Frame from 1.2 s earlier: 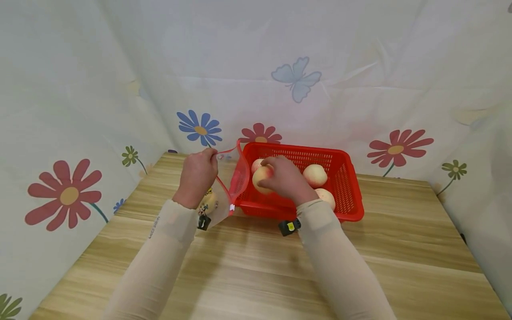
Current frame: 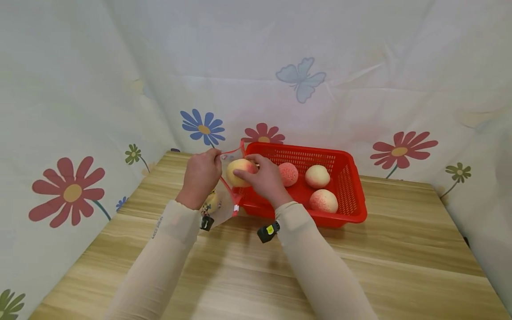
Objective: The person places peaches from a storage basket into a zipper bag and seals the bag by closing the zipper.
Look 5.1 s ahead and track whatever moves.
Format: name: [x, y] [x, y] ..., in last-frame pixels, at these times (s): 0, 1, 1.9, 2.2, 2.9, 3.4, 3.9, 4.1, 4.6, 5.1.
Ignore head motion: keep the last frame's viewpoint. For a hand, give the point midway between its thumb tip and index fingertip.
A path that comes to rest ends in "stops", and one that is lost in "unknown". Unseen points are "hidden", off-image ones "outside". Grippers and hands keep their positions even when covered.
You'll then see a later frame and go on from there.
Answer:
clear zipper bag with red seal: [224, 190] [222, 187] [208, 173] [199, 173] [198, 169] [205, 189] [204, 190] [203, 184] [203, 167] [222, 166]
yellow peach with red blush: [240, 172] [222, 182] [214, 185] [211, 190] [202, 193] [212, 209] [214, 200] [212, 194] [191, 173] [202, 176]
left hand: [217, 156] [211, 153] [181, 135] [164, 126] [166, 124] [169, 136] [179, 140] [170, 132] [184, 126] [210, 132]
right hand: [236, 164] [242, 173] [222, 155] [226, 151] [230, 163] [229, 158] [223, 157] [229, 156] [234, 170] [247, 173]

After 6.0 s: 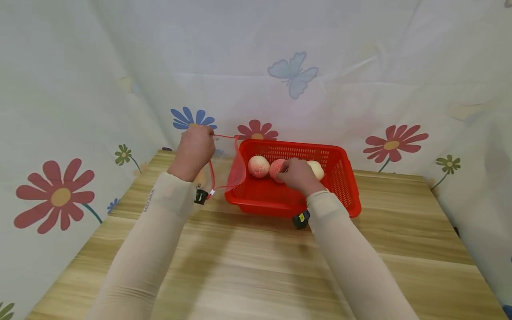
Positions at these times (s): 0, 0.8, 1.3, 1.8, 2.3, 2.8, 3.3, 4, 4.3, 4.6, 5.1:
clear zipper bag with red seal: [222, 167] [222, 167] [221, 167] [221, 168] [222, 168] [221, 169] [220, 170] [214, 173] [215, 173] stops
cream and pink peach: hidden hidden [311, 196] [300, 189] [285, 181] [264, 170] [245, 163] [225, 172] [214, 175] [202, 191] [203, 189]
right hand: [272, 177] [295, 189] [298, 194] [286, 186] [271, 175] [253, 162] [236, 156] [215, 169] [218, 165] [225, 165] [233, 163]

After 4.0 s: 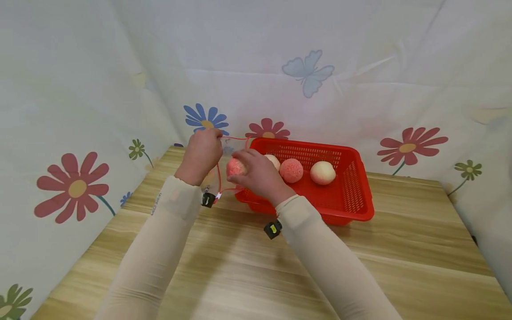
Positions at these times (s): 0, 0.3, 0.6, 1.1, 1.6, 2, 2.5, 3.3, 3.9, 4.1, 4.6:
cream and pink peach: [238, 170] [226, 173] [213, 188] stops
right hand: [226, 167] [230, 163] [236, 163] [244, 161] [256, 158] [273, 153] [285, 151] [298, 153] [304, 157] [305, 160] [305, 168]

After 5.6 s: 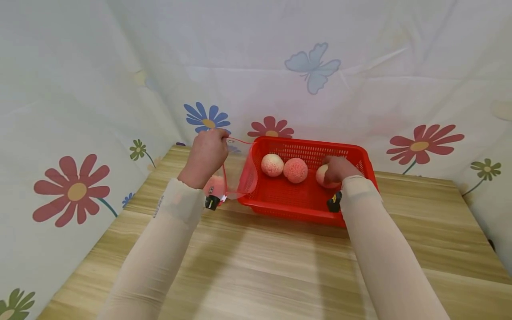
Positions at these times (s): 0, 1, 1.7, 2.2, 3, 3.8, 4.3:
pale cream peach: [327, 176] [319, 162] [304, 159] [294, 159] [275, 165] [254, 177] [244, 181]
right hand: [314, 172] [308, 161] [294, 159] [285, 161] [265, 164] [247, 177] [237, 181]

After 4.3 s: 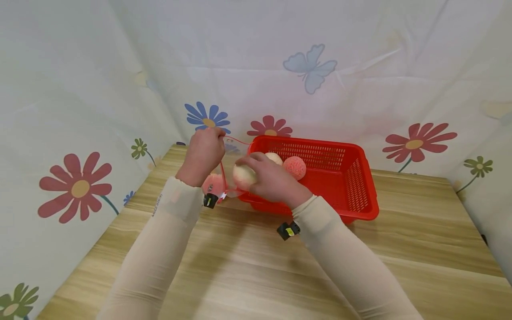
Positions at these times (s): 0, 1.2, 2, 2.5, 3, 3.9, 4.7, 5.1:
pale cream peach: [245, 176] [214, 192] stops
left hand: [220, 138] [219, 137] [218, 136] [216, 133] [211, 126] [218, 134] [222, 138] [224, 139]
right hand: [237, 178] [232, 180] [242, 178] [254, 166] [271, 158] [285, 156] [286, 160] [285, 164]

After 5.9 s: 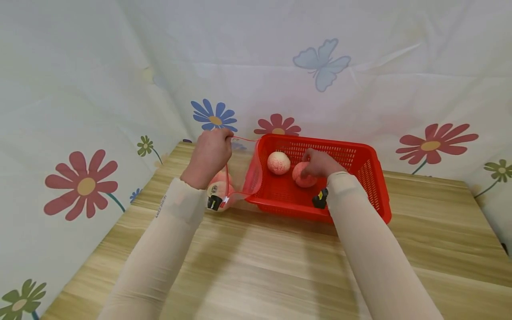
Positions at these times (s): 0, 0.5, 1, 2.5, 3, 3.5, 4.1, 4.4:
pink peach: [305, 174] [305, 171] [301, 169] [277, 170] [266, 172] [254, 172] [246, 175] [242, 173]
right hand: [296, 169] [296, 166] [292, 164] [269, 165] [259, 169] [248, 171] [239, 175] [238, 169]

